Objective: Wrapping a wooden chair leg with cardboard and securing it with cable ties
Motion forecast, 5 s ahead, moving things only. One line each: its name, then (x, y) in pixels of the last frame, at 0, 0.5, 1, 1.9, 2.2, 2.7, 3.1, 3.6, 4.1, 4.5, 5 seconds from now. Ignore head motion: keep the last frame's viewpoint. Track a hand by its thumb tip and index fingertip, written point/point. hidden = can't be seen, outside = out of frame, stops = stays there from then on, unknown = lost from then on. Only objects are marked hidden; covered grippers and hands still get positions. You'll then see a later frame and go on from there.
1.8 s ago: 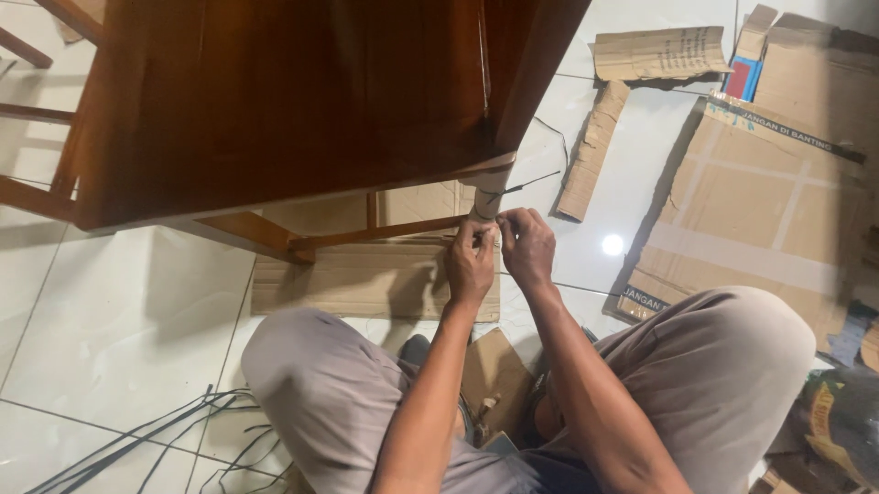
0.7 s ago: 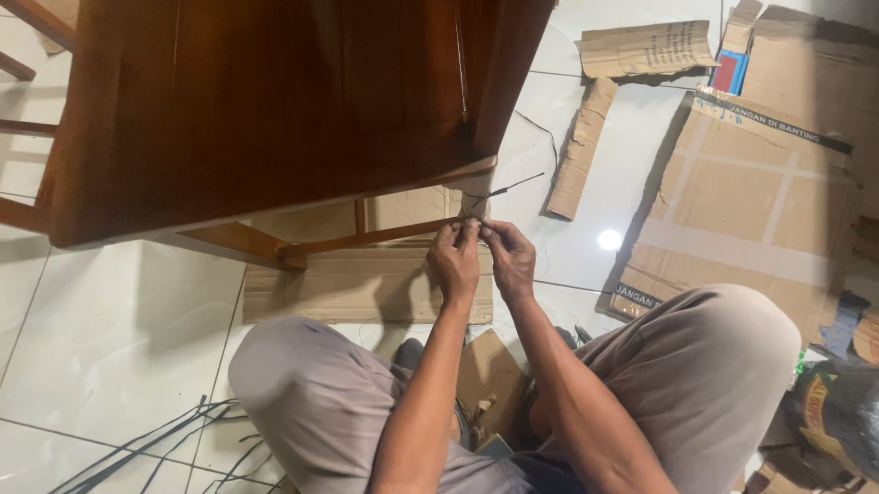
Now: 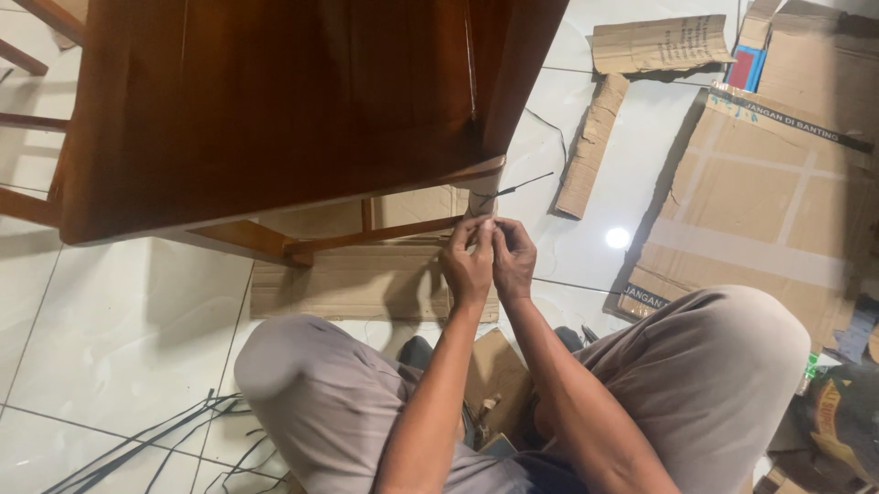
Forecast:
left hand: (492, 226)/(490, 220) (485, 230)/(487, 226) (484, 224)/(479, 227) (485, 227)/(480, 230) (485, 230)/(488, 228) (487, 241)/(496, 232) (487, 243)/(494, 231) (486, 229)/(486, 227) stops

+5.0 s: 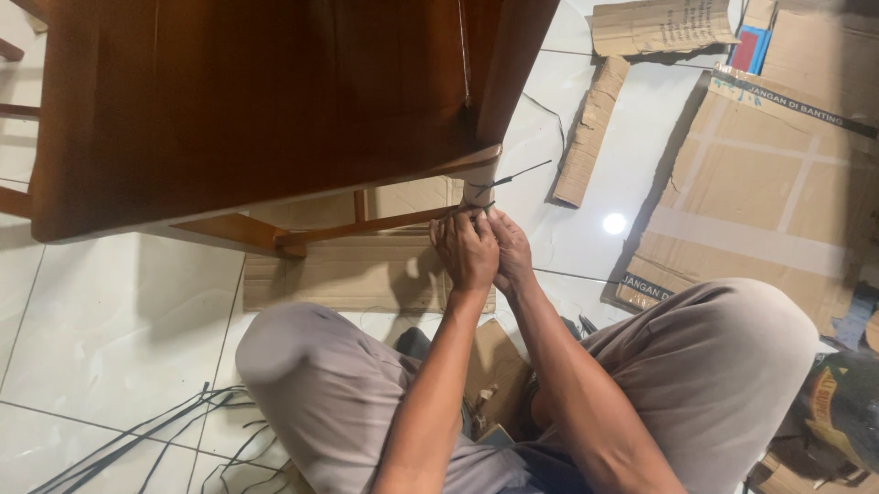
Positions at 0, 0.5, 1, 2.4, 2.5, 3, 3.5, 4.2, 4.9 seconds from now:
left hand: (486, 215)/(478, 219) (483, 215)/(477, 220) (483, 216)/(477, 218) (427, 252)/(428, 247) (428, 257)/(428, 252) (425, 290)/(427, 288) (460, 327)/(447, 323) (411, 355)/(416, 350) (324, 414)/(332, 412)
right hand: (489, 211)/(485, 208) (494, 209)/(490, 207) (498, 209)/(493, 209) (485, 275)/(483, 278) (480, 284)/(478, 288) (464, 317)/(464, 312) (462, 338)/(459, 332) (450, 366)/(455, 356) (342, 408)/(346, 399)

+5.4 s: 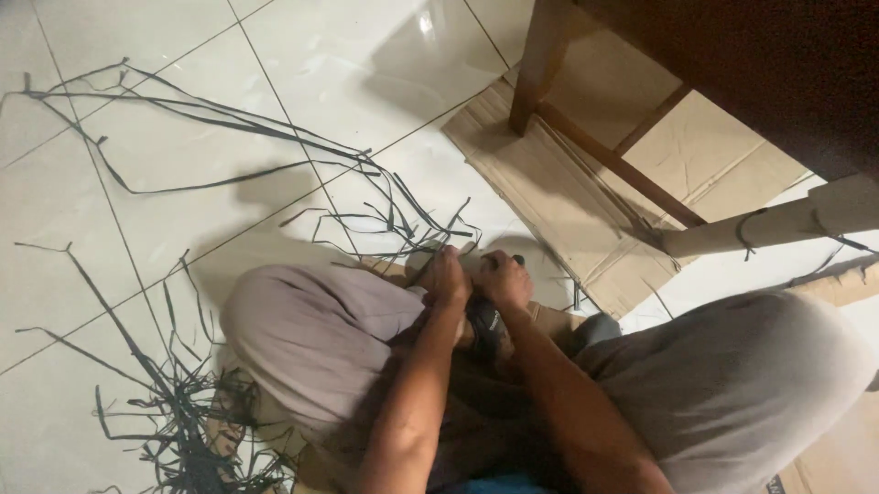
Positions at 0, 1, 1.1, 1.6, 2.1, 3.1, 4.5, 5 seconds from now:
black tie strap: (459, 247) (532, 220) (541, 220) (618, 236) (678, 253) (719, 302) (716, 311) (725, 311)
left hand: (461, 261)/(455, 254) (535, 187)/(531, 187) (543, 184)/(540, 185) (615, 212)/(605, 208) (676, 243)/(673, 238) (731, 269)/(709, 251) (681, 280)/(672, 291) (678, 269)/(675, 264)
right hand: (486, 264)/(486, 261) (559, 220)/(535, 221) (551, 229)/(541, 249) (644, 264)/(657, 262) (693, 267)/(685, 269) (749, 346)/(741, 343) (758, 275)/(746, 282) (755, 271)/(740, 276)

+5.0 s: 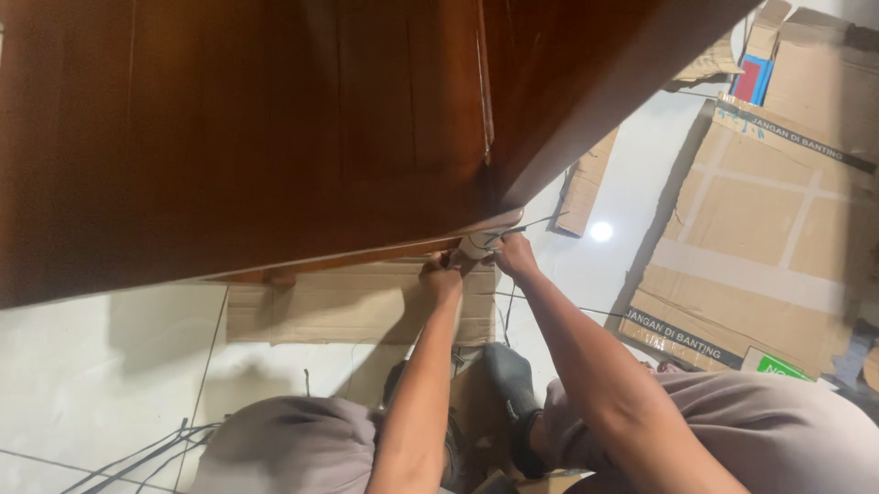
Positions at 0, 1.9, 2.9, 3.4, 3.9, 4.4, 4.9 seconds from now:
black tie strap: (503, 268) (492, 274) (479, 276) (466, 270) stops
left hand: (455, 258)/(451, 255) (452, 267)/(456, 253) (470, 266)/(470, 269) (475, 273)/(476, 275) (471, 283)/(471, 281) (463, 293)/(468, 281) (466, 285)/(469, 280)
right hand: (484, 236)/(483, 242) (483, 259)/(487, 258) (489, 275)/(481, 275) (472, 296)/(472, 305) (495, 284)/(491, 268) (465, 270)/(467, 264) (475, 287)/(467, 273)

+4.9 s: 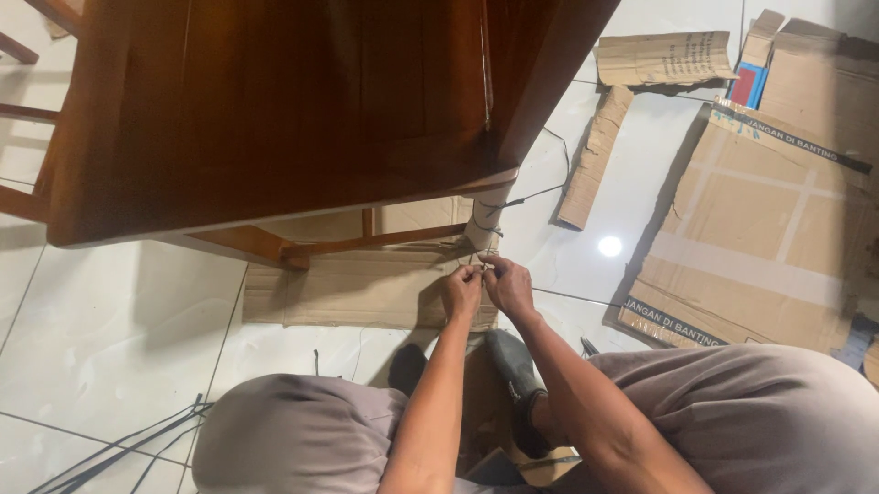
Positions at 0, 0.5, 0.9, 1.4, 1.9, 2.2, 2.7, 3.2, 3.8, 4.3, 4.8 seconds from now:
left hand: (478, 275)/(481, 271) (479, 263)/(476, 268) (477, 256)/(475, 257) (476, 271)/(475, 257) (463, 258)/(466, 261) (457, 256)/(459, 255) (458, 254)/(458, 258) (486, 270)/(485, 270) (482, 273)/(486, 269) (482, 266)/(483, 262) (471, 256)/(475, 251)
right hand: (489, 273)/(480, 261) (485, 268)/(485, 265) (486, 259)/(486, 267) (484, 267)/(483, 266) (494, 255)/(495, 255) (500, 247)/(503, 249) (507, 247)/(512, 253) (484, 277)/(485, 283) (485, 260)/(488, 261) (487, 255)/(481, 251) (481, 254)/(482, 252)

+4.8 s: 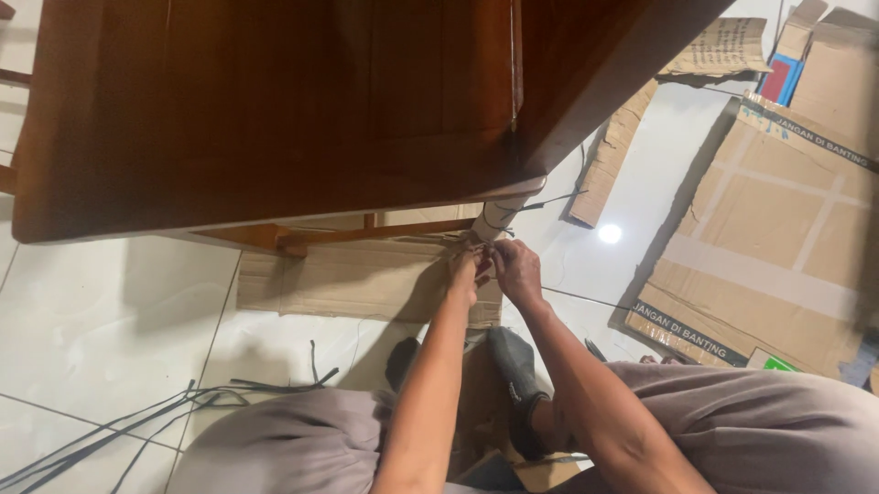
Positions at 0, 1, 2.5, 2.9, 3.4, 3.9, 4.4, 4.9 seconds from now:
dark wooden chair: (282, 102) (282, 102) (282, 102) (282, 102) (282, 102) (282, 102) (249, 65) (271, 63)
left hand: (478, 251)/(483, 246) (486, 243)/(489, 247) (476, 243)/(480, 245) (468, 242)/(473, 234) (466, 232)/(473, 221) (431, 216)/(427, 220) (207, 238)/(219, 226) (59, 168)/(75, 162)
right hand: (490, 251)/(492, 250) (492, 249)/(494, 245) (498, 252)/(500, 249) (504, 249)/(508, 252) (506, 252)/(508, 254) (517, 221)/(523, 217) (491, 153)/(581, 109) (539, 162)/(595, 122)

